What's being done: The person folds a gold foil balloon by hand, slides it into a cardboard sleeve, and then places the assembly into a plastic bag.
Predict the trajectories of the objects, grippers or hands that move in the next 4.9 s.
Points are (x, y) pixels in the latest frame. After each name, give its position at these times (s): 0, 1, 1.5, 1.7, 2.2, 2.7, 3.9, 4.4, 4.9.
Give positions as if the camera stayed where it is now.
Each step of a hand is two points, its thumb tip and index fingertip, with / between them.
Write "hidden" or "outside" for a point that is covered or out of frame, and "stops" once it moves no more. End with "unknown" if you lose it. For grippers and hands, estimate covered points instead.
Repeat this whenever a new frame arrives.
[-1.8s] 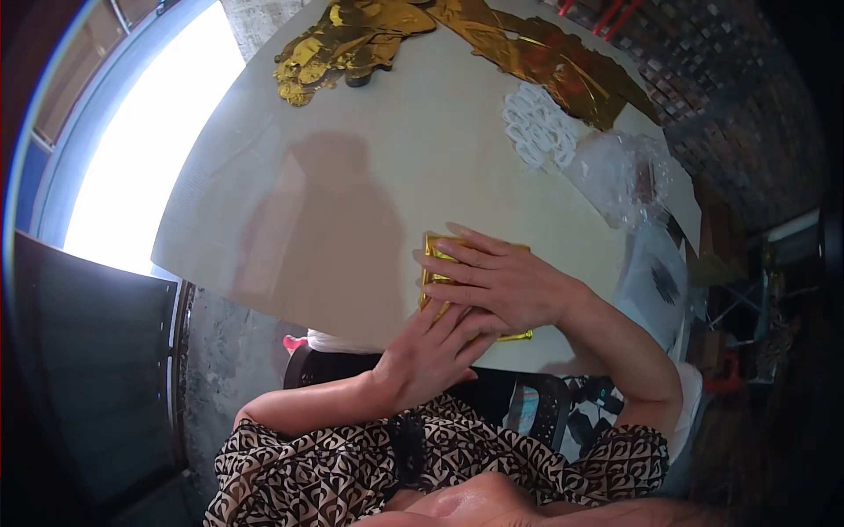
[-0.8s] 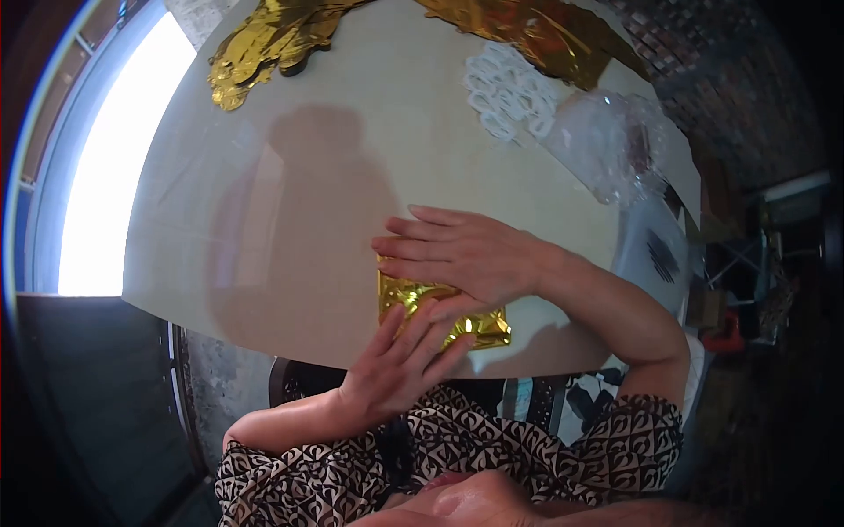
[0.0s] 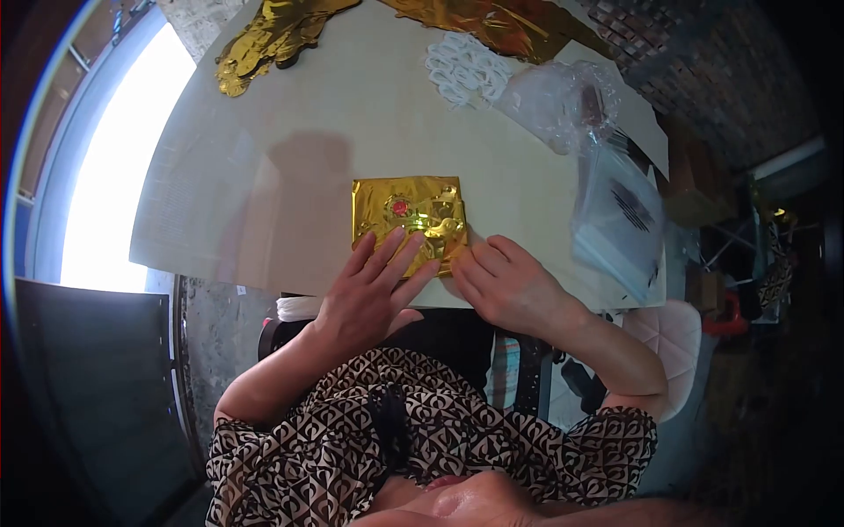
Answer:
folded gold foil balloon: (409, 224) (381, 172) (391, 207) (381, 202) (320, 168) (317, 173) (410, 304) (382, 332) (383, 343)
grey cardboard backing card: hidden hidden hidden hidden (637, 102) (643, 121) (455, 246) (405, 303) (411, 314)
left hand: (412, 318)/(433, 262) (324, 178)/(346, 164) (341, 208)/(358, 202) (331, 202)/(347, 192) (277, 180)/(298, 159) (274, 184)/(297, 163) (362, 304)/(385, 287) (337, 330)/(354, 316) (340, 340)/(352, 326)
right hand: (479, 286)/(463, 268) (545, 148)/(527, 124) (434, 244)/(421, 231) (484, 252)/(477, 236) (649, 163)/(654, 145) (661, 170)/(669, 175) (511, 238)/(534, 223) (461, 337)/(471, 324) (460, 321)/(452, 328)

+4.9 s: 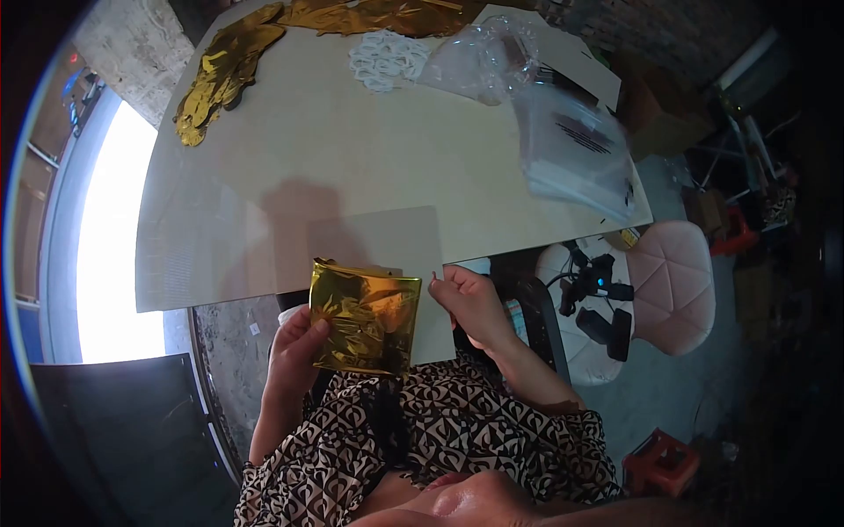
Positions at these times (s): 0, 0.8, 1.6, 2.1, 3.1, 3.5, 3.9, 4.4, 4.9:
folded gold foil balloon: (364, 319) (265, 251) (281, 207) (276, 201) (284, 227) (201, 243) (244, 196) (339, 155) (355, 179)
grey cardboard backing card: (380, 283) (298, 222) (289, 194) (291, 194) (307, 180) (326, 188) (338, 179) (343, 177) (366, 188)
small white ribbon bundle: hidden hidden (377, 81) (363, 110) (370, 179) (374, 214) (352, 216) (357, 203) (374, 220)
left hand: (322, 323)/(332, 309) (229, 267)/(238, 247) (244, 218)/(256, 206) (239, 214)/(252, 199) (246, 254)/(263, 232) (175, 277)/(184, 253) (198, 213)/(216, 196) (314, 127)/(330, 128) (337, 153)/(350, 156)
right hand: (431, 280)/(426, 290) (552, 250)/(543, 257) (394, 84)/(387, 72) (374, 119)/(382, 100) (317, 256)/(313, 208) (387, 212)/(386, 208) (370, 214)/(354, 206) (331, 277)/(325, 239) (341, 312)/(330, 265)

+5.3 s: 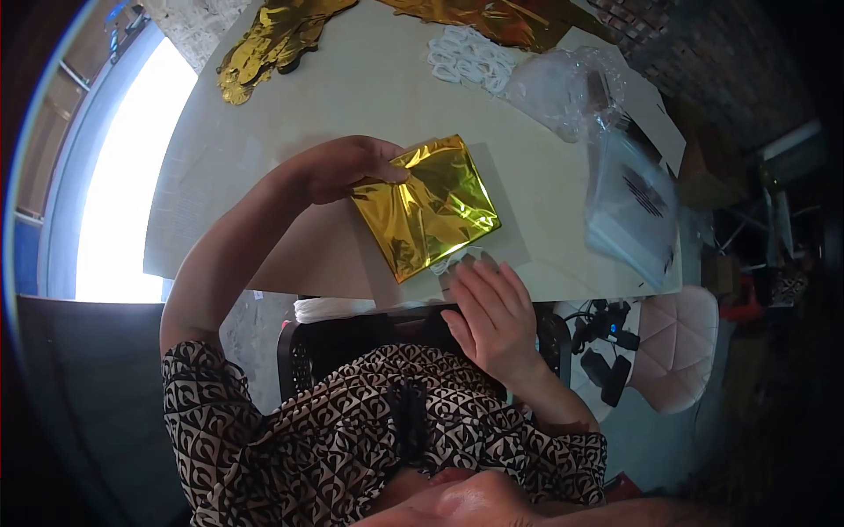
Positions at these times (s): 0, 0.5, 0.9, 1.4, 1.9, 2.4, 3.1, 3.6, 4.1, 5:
folded gold foil balloon: (426, 206) (426, 206) (432, 198) (432, 216) (430, 248) (429, 257) stops
grey cardboard backing card: (442, 219) (444, 224) (445, 223) (443, 222) (437, 245) (434, 250) (435, 249) (431, 251) (426, 247) (424, 248)
left hand: (406, 174)/(414, 180) (404, 172)/(413, 177) (405, 164)/(421, 166) (418, 183)/(431, 184) (422, 217)/(432, 216) (419, 225)/(432, 225) (421, 222)/(434, 214) (385, 223)/(386, 207) (426, 323)/(445, 266) unknown
right hand: (445, 319)/(455, 284) (451, 309)/(458, 281) (427, 316)/(435, 275) (452, 316)/(456, 290) (454, 318)/(443, 293) (487, 217)/(504, 178) (458, 209)/(463, 210) (455, 211)/(461, 213) (454, 211)/(460, 214) (450, 232)/(448, 191)

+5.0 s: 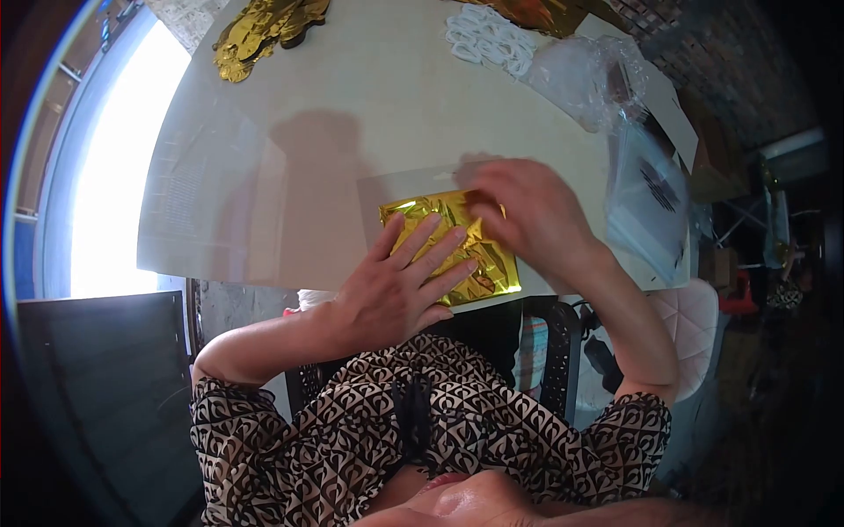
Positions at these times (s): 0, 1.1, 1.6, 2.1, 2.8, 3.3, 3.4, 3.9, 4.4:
folded gold foil balloon: (451, 248) (456, 243) (436, 271) (414, 271) (379, 206) (337, 212) (332, 212) (289, 220) (332, 189)
grey cardboard backing card: (444, 237) (457, 244) (442, 275) (425, 271) (391, 205) (351, 211) (348, 211) (304, 219) (340, 197)
clear plastic bag with printed text: hidden hidden hidden (664, 213) (653, 202) (650, 204) (653, 204) (526, 211) (511, 202)
right hand: (476, 222)/(475, 179) (487, 319)/(477, 293) (453, 351)/(446, 322) (616, 266)/(622, 237) (659, 230)/(658, 218) (665, 224)/(662, 223) (669, 224)/(667, 224) (520, 217)/(530, 219) (475, 223)/(461, 210)

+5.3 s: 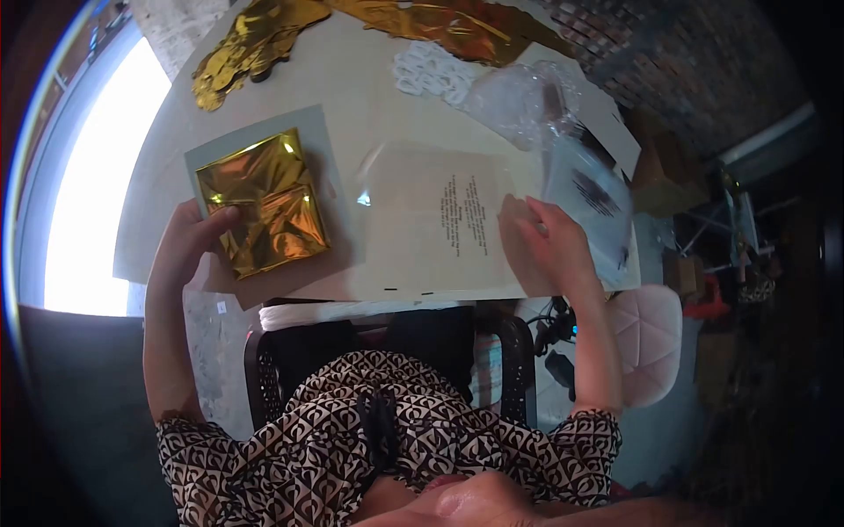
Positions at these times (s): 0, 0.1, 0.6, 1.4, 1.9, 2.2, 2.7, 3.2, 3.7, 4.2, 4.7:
folded gold foil balloon: (264, 203) (264, 197) (264, 210) (256, 204) (258, 203) (258, 204) (259, 206) (255, 207) (261, 213) (263, 212) (232, 219)
grey cardboard backing card: (270, 207) (273, 199) (273, 206) (268, 197) (273, 198) (272, 200) (273, 200) (271, 200) (277, 207) (269, 211) (241, 219)
clear plastic bag with printed text: (438, 219) (435, 215) (436, 214) (439, 177) (432, 141) (409, 136) (347, 290) (347, 290) (347, 290) (347, 290) (390, 229)
clear plastic bag with printed text: (451, 216) (449, 213) (451, 209) (469, 154) (455, 127) (444, 112) (515, 88) (577, 185) (603, 209) (581, 200) (581, 200)
left hand: (235, 209)/(240, 209) (234, 205)/(241, 205) (232, 222)/(243, 215) (224, 221)/(237, 214) (227, 219)/(240, 213) (226, 221)/(236, 210) (227, 224)/(238, 214) (221, 222)/(234, 214) (230, 223)/(239, 216) (233, 230)/(238, 218) (204, 233)/(211, 232)
right hand: (522, 229)/(532, 197) (515, 203)/(525, 177) (500, 173)/(505, 165) (519, 135)/(517, 129) (530, 87)/(522, 81) (513, 68)/(506, 65) (592, 30)/(584, 26) (601, 152)/(597, 152) (632, 152)/(626, 151) (453, 260)/(441, 225) (416, 273)/(403, 229)

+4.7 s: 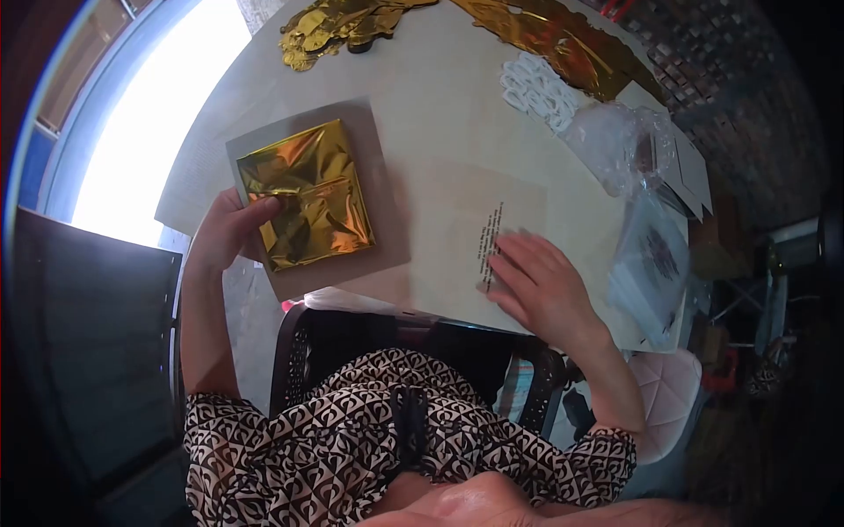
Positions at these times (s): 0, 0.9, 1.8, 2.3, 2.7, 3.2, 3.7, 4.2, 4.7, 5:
folded gold foil balloon: (307, 195) (304, 205) (328, 212) (333, 211) (346, 210) (359, 211) (365, 215) (374, 214) (380, 215) (382, 221)
grey cardboard backing card: (318, 198) (313, 205) (335, 215) (341, 214) (354, 213) (367, 214) (371, 217) (380, 216) (385, 218) (387, 221)
clear plastic bag with printed text: (468, 242) (461, 235) (474, 229) (463, 235) (466, 243) (475, 249) (475, 259) (479, 262) (476, 265) (478, 272)
left hand: (273, 204)/(280, 202) (272, 206)/(277, 207) (298, 209)/(301, 207) (307, 207)/(312, 205) (319, 201)/(316, 204) (341, 199)/(339, 199) (350, 202)/(345, 201) (359, 201)/(350, 201) (364, 206)/(353, 207) (365, 209)/(355, 210)
right hand: (491, 299)/(491, 254) (442, 264)/(419, 249) (427, 252)/(416, 250) (421, 230)/(414, 230) (420, 210)/(423, 211) (431, 219)/(427, 213) (424, 252)/(427, 238) (425, 275)/(426, 258) (414, 278)/(415, 272) (425, 267)/(425, 260)

